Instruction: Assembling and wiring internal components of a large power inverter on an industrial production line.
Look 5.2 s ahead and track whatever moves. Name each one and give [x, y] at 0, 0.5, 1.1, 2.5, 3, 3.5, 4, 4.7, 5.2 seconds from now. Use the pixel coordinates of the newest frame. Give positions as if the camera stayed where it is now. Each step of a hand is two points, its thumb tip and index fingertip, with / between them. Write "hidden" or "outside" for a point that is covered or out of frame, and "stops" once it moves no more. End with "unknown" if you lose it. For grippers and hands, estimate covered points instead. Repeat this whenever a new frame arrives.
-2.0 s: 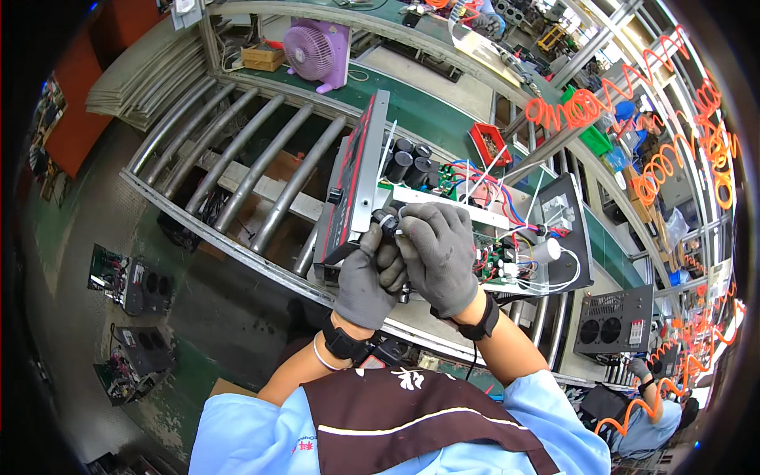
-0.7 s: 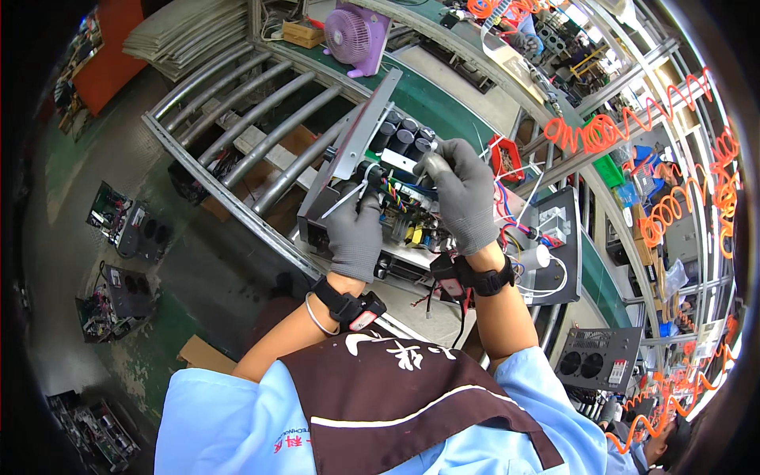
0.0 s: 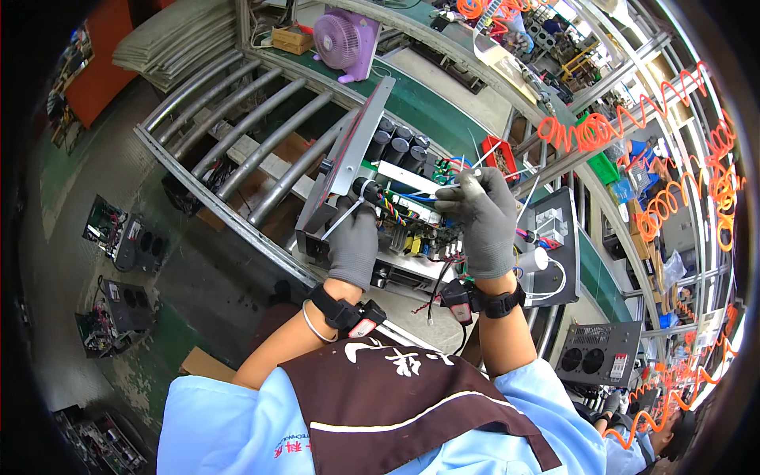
white cable tie: [473, 173] [478, 170] [498, 176] [388, 187] [398, 173] [399, 177] [396, 179] [395, 178] [399, 167]
left hand: [367, 200]/[365, 199] [358, 205]/[366, 198] [372, 203]/[376, 205] [393, 213]/[383, 211] [385, 192]/[383, 180] [388, 192]/[386, 182] [386, 192]/[383, 184] [390, 192]/[385, 179] [391, 177]/[393, 161]
right hand: [468, 177]/[462, 177] [480, 171]/[468, 167] [508, 173]/[496, 172] [403, 192]/[407, 183] [403, 180]/[405, 171] [402, 181]/[403, 171] [398, 185]/[399, 175] [406, 182]/[401, 176] [396, 165]/[394, 165]

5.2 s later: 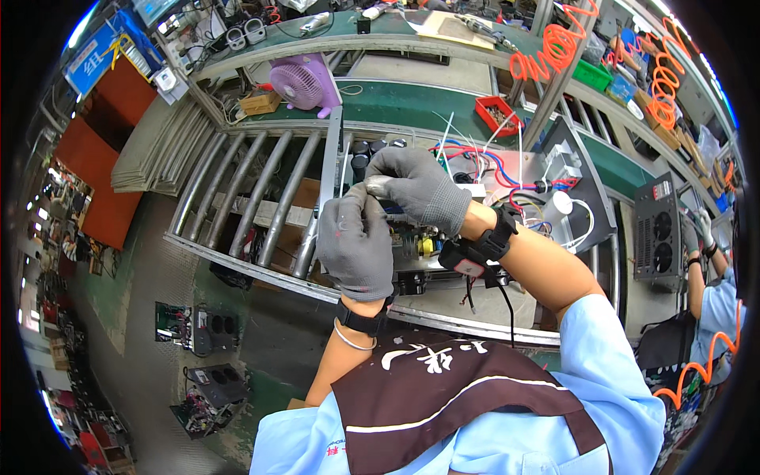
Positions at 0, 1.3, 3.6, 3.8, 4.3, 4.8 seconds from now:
bunch of white cable ties: hidden hidden hidden hidden outside [615, 474]
white cable tie: [370, 190] [438, 146] stops
left hand: [370, 200]/[364, 187] [354, 216]/[361, 200] [431, 329]/[448, 320] [435, 335]/[449, 322] [434, 319]/[447, 308] [497, 367]/[509, 358]
right hand: [372, 186]/[372, 186] [422, 149]/[411, 132] outside outside outside outside

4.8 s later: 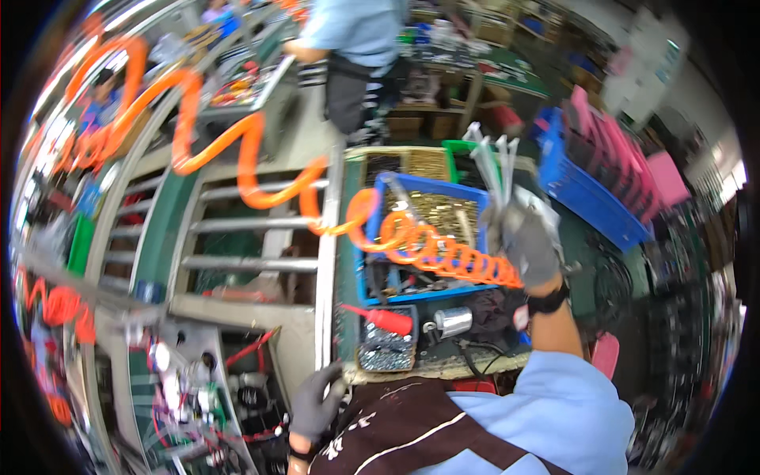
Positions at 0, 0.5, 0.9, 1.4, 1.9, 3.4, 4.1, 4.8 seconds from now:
bunch of white cable ties: [496, 172] [261, 386] [250, 397] [259, 394] [222, 413] [181, 355] [159, 367] [161, 364]
white cable tie: hidden hidden hidden [250, 377] [263, 359] [217, 352] [191, 365] [187, 360]
left hand: [344, 386]/[337, 366] [254, 393]/[275, 373] [262, 405]/[280, 394] [268, 405]/[281, 398] [232, 415]/[241, 408] [189, 361]/[189, 362] [181, 367]/[185, 366] [183, 366]/[184, 366]
right hand: [511, 213]/[493, 220] [296, 398]/[301, 405] [253, 393]/[255, 391] [236, 365]/[238, 369] [237, 335]/[234, 339] [219, 358]/[218, 358] [196, 362]/[196, 365] [194, 363]/[195, 363]

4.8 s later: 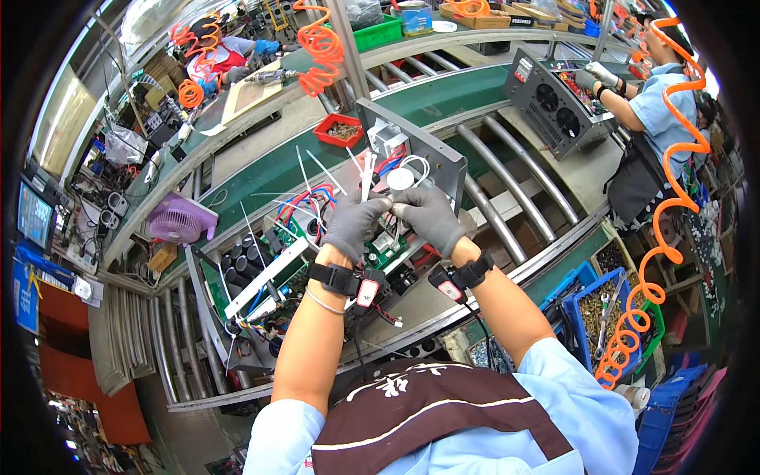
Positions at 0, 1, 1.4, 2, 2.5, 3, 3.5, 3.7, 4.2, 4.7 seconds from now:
bunch of white cable ties: [367, 178] [382, 243] [410, 261] [387, 308] [351, 309] [350, 311] [334, 306] [353, 288] [357, 282] [350, 285]
white cable tie: [389, 202] [392, 211] [395, 220] stops
white cable tie: hidden hidden [419, 247] [401, 299] [367, 292] [379, 344] [367, 341] [372, 346] [374, 323] [376, 299]
red and black wires with white connectors: [384, 313] [384, 313] [384, 313] [384, 313] [370, 297] [370, 305] [366, 313] [367, 321] [373, 329] [370, 335]
left hand: [385, 201]/[383, 202] [368, 184]/[374, 189] [406, 270]/[412, 280] [390, 322]/[397, 327] [349, 325]/[334, 296] [342, 323]/[334, 311] [350, 311]/[348, 313] [355, 292]/[353, 298] [365, 295]/[359, 304] [360, 296]/[362, 299]
right hand: [393, 210]/[390, 210] [397, 209]/[396, 203] [429, 241]/[419, 234] [422, 278]/[414, 281] [387, 291]/[376, 275] [384, 298]/[376, 297] [361, 312]/[365, 324] [360, 325]/[367, 334] [386, 314]/[378, 304] [382, 297]/[381, 295]

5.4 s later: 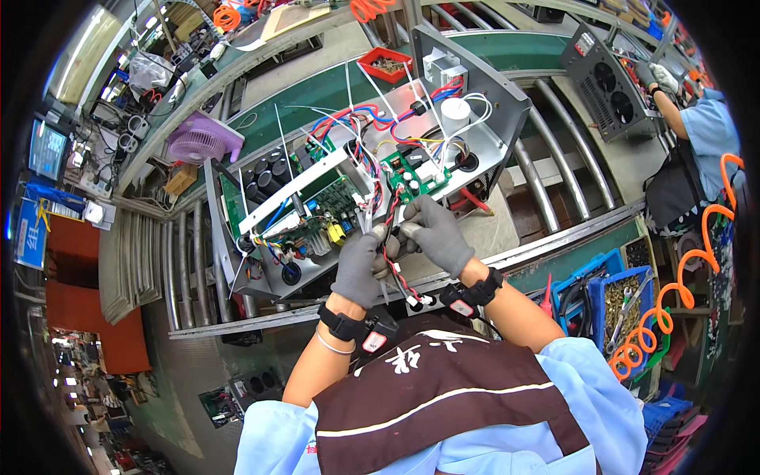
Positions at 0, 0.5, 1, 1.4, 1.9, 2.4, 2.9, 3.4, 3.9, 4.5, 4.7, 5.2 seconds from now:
bunch of white cable ties: [366, 222] [365, 226] [364, 228] [364, 230] [362, 230] [368, 228] [400, 236] [396, 233] [418, 217] [400, 249] [393, 259] [357, 270]
white cable tie: [395, 233] [392, 235] [393, 232] [396, 218] [394, 222] [395, 223] [384, 218] [379, 207] hidden hidden hidden hidden
red and black wires with white connectors: [392, 264] [391, 262] [388, 261] [383, 263] [384, 264] [385, 265] [378, 220] [364, 211] [361, 203] [356, 234] [354, 246] [354, 246]
left hand: [380, 227]/[389, 234] [386, 230]/[391, 234] [386, 229]/[391, 228] [382, 227]/[386, 224] [382, 228]/[387, 226] [385, 230]/[389, 228] [385, 247]/[385, 237] [379, 240]/[385, 218] [402, 226]/[395, 199] [406, 228]/[406, 214] [373, 261]/[375, 238] [365, 274]/[368, 275]
right hand: [406, 227]/[406, 218] [399, 228]/[400, 220] [406, 232]/[400, 231] [414, 216]/[403, 220] [418, 221]/[416, 229] [412, 219]/[410, 229] [393, 216]/[394, 208] [392, 192]/[390, 184] [409, 187]/[408, 186] [438, 165]/[435, 168] [444, 156]/[434, 139] [413, 260]/[411, 250]

